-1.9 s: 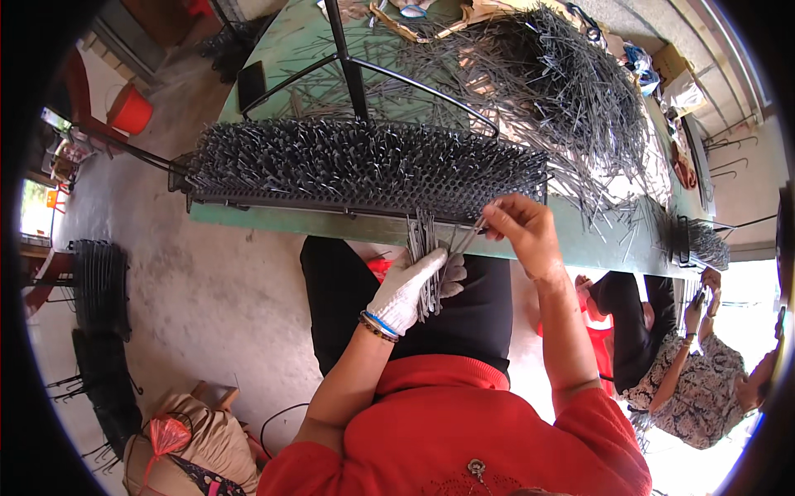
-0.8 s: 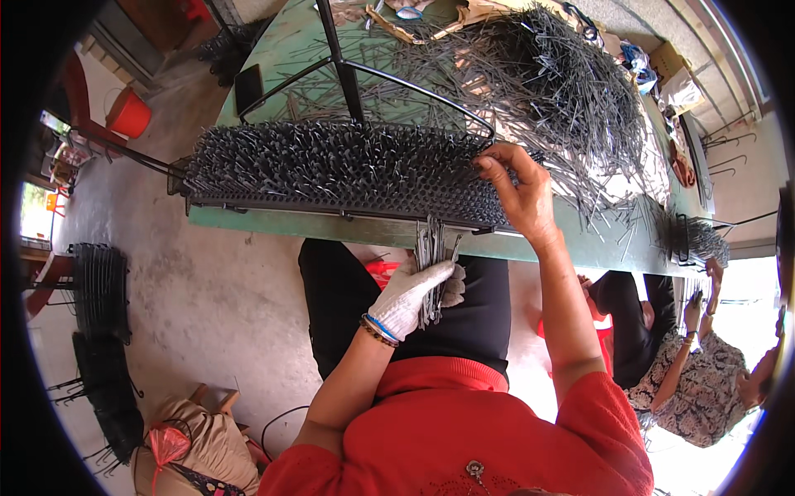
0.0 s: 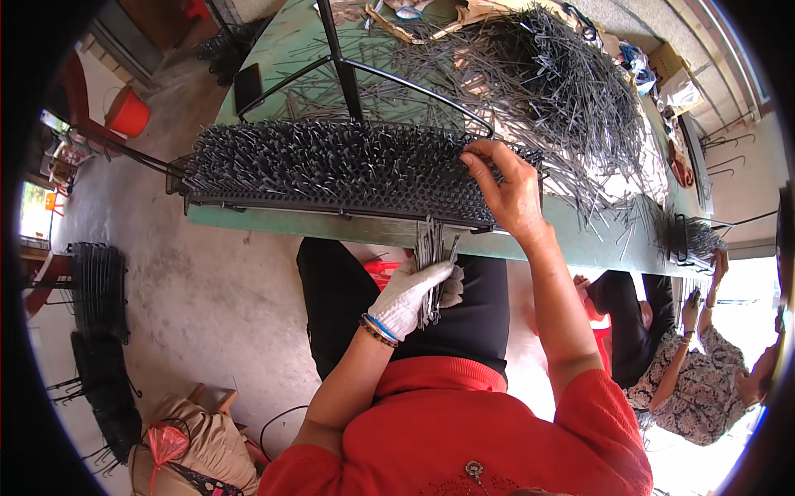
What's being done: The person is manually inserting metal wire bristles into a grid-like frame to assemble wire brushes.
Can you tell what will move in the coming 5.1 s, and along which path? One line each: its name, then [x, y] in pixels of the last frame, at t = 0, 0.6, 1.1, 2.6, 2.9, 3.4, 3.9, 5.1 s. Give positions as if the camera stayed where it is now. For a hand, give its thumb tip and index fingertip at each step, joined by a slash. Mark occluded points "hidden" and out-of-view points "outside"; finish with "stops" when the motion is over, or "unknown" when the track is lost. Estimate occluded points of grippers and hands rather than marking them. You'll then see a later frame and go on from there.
right hand: [467, 161]/[471, 149] [463, 159]/[465, 147] [461, 166]/[464, 155] [475, 145]/[473, 142] [462, 151]/[465, 144] [453, 159]/[454, 152] [453, 157]/[456, 150] [436, 172]/[439, 165]

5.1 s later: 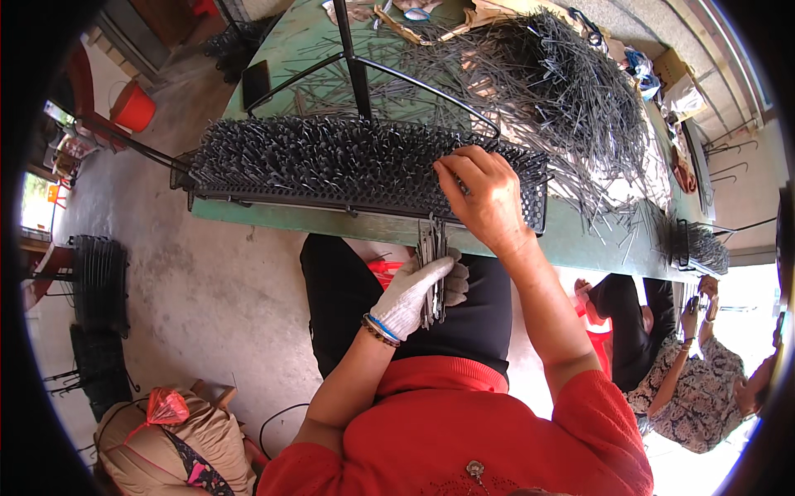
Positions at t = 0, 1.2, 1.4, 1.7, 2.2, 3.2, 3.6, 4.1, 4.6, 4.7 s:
few thin metal wires: hidden hidden hidden [452, 234] [464, 206] hidden hidden hidden hidden hidden
left hand: [447, 260]/[456, 258] [446, 260]/[457, 258] [447, 261]/[460, 256] [454, 266]/[465, 258] [448, 261]/[456, 256] [451, 265]/[459, 264] [455, 267]/[464, 263] [453, 265]/[464, 261] [457, 268]/[466, 261] [459, 270]/[466, 262]
right hand: [443, 170]/[446, 163] [444, 181]/[444, 164] [450, 202]/[454, 195] [456, 208]/[461, 211] [482, 176]/[477, 178] [457, 171]/[457, 162] [457, 179]/[457, 166] [458, 183]/[458, 169] [452, 219]/[456, 216] [455, 216]/[459, 215]

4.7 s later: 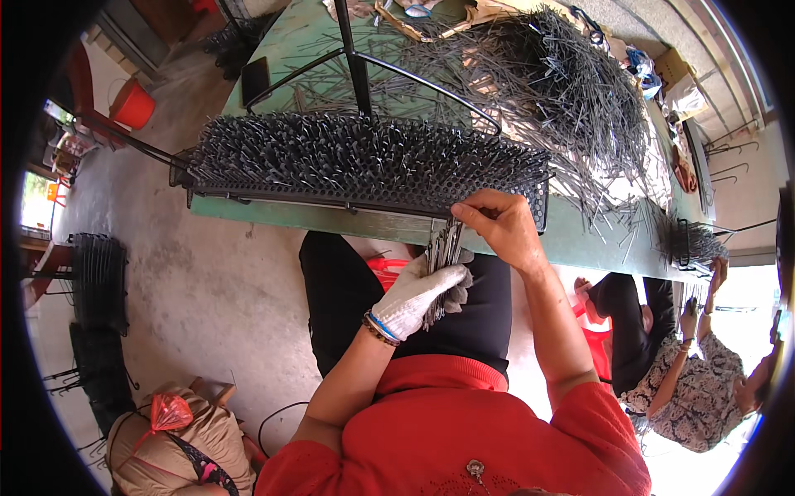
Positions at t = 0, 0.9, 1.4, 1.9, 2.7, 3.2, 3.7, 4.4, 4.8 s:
few thin metal wires: hidden hidden hidden hidden [465, 227] [483, 171] hidden hidden hidden
right hand: [456, 213]/[460, 213] [496, 152]/[494, 144] [483, 157]/[486, 143] [473, 166]/[476, 152] [471, 205]/[471, 207] [508, 153]/[503, 148] [494, 162]/[494, 155] [486, 168]/[485, 158] [484, 174]/[485, 161]

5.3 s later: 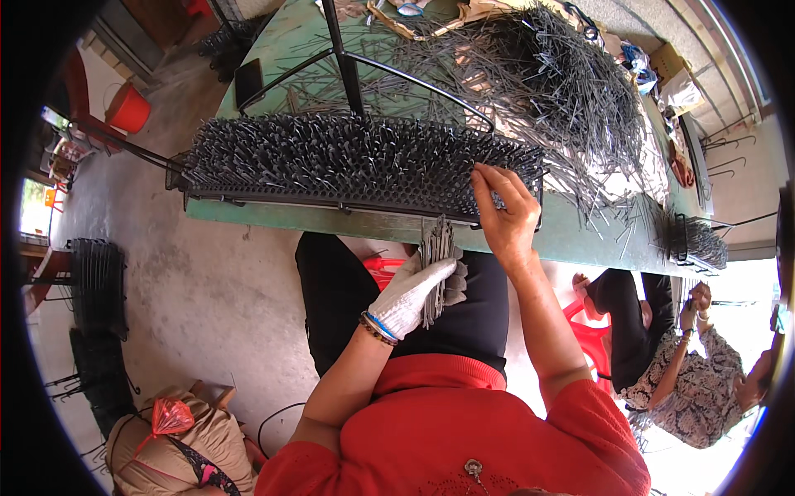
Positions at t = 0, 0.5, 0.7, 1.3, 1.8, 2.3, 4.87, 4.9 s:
few thin metal wires: hidden hidden hidden [453, 236] [464, 200] [447, 179] hidden hidden
right hand: [479, 178]/[481, 165] [480, 188]/[479, 175] [479, 188]/[481, 174] [463, 211]/[461, 213] [488, 169]/[482, 172] [467, 154]/[464, 149] [448, 180]/[444, 165] [446, 181]/[443, 166]

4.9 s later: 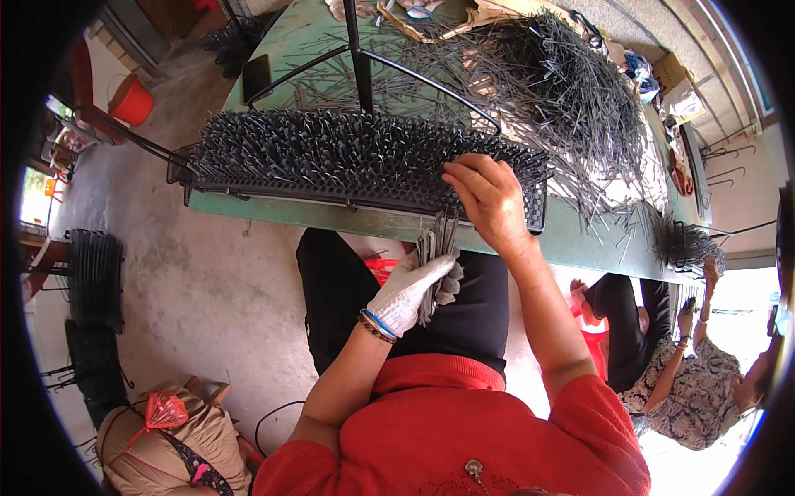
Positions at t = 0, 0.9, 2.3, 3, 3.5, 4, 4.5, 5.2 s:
bundle of metal wires: [434, 265] [415, 262] stops
left hand: [447, 259]/[454, 256] [430, 253]/[438, 253] [426, 256]/[434, 259] [426, 255]/[436, 258] [426, 256]/[436, 258] stops
right hand: [454, 181]/[451, 166] [449, 192]/[449, 197] [443, 161]/[439, 156] [438, 169]/[436, 161] [434, 173]/[435, 161] [430, 182]/[423, 166] [431, 182]/[427, 168] [474, 155]/[469, 156]

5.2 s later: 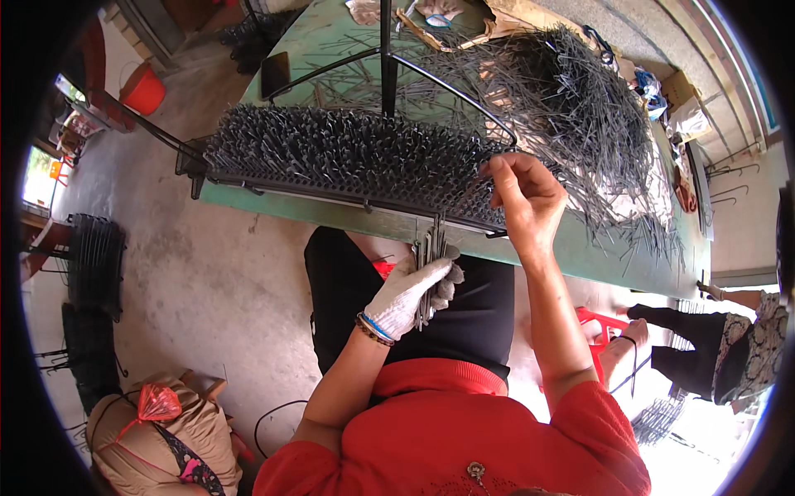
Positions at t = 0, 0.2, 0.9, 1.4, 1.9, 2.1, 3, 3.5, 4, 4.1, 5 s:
right hand: [493, 164]/[488, 164] [484, 152]/[483, 149] [469, 165]/[471, 158] [456, 173]/[458, 166] [456, 185]/[460, 175] [457, 187]/[460, 173] [454, 158]/[452, 144] [441, 165]/[436, 151] [443, 171]/[434, 155] [443, 170]/[434, 155] [443, 185]/[432, 168]

